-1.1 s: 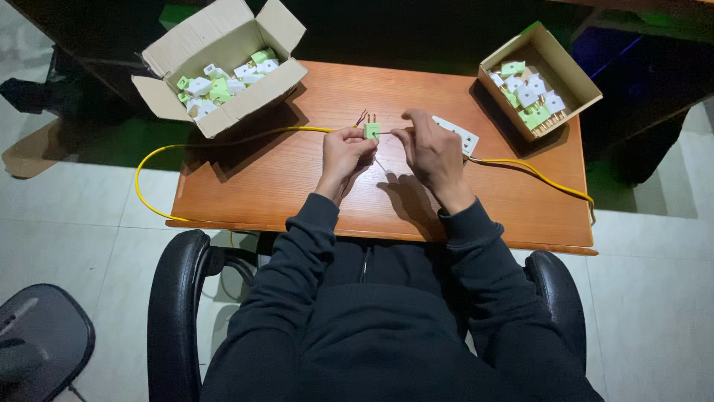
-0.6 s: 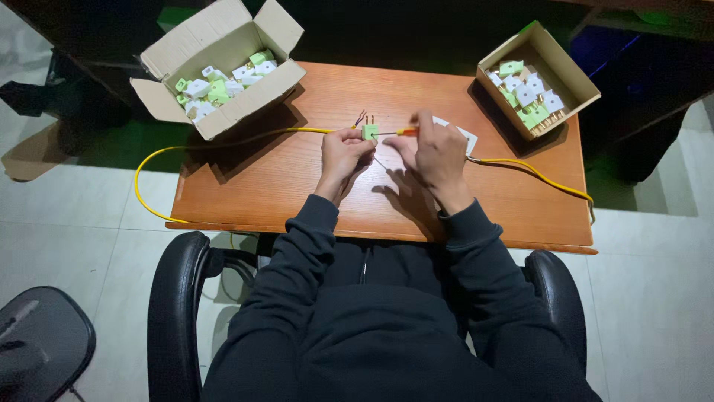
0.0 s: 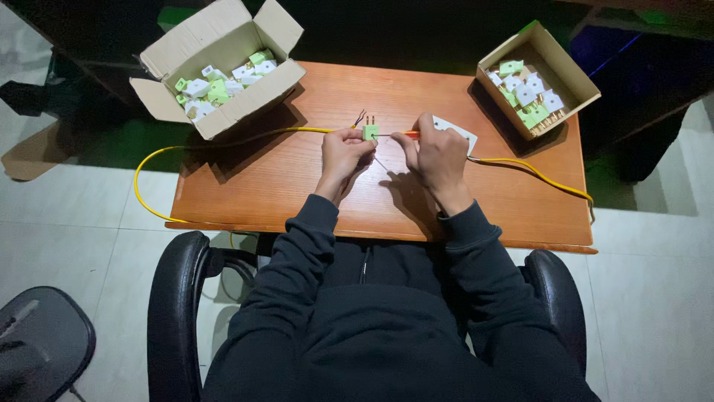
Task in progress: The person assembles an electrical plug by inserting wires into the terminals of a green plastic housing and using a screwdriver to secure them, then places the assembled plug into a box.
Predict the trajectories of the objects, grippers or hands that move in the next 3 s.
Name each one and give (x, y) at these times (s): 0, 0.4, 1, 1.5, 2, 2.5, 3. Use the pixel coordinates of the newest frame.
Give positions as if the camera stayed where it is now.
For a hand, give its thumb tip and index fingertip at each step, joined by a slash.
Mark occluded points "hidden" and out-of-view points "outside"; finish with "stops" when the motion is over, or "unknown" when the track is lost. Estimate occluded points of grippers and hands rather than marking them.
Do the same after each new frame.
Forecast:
right hand: (390, 138)/(416, 129) (394, 135)/(419, 129) (392, 137)/(416, 129) (389, 137)/(414, 134) (393, 141)/(415, 138) (397, 146)/(422, 149) (399, 146)/(423, 152)

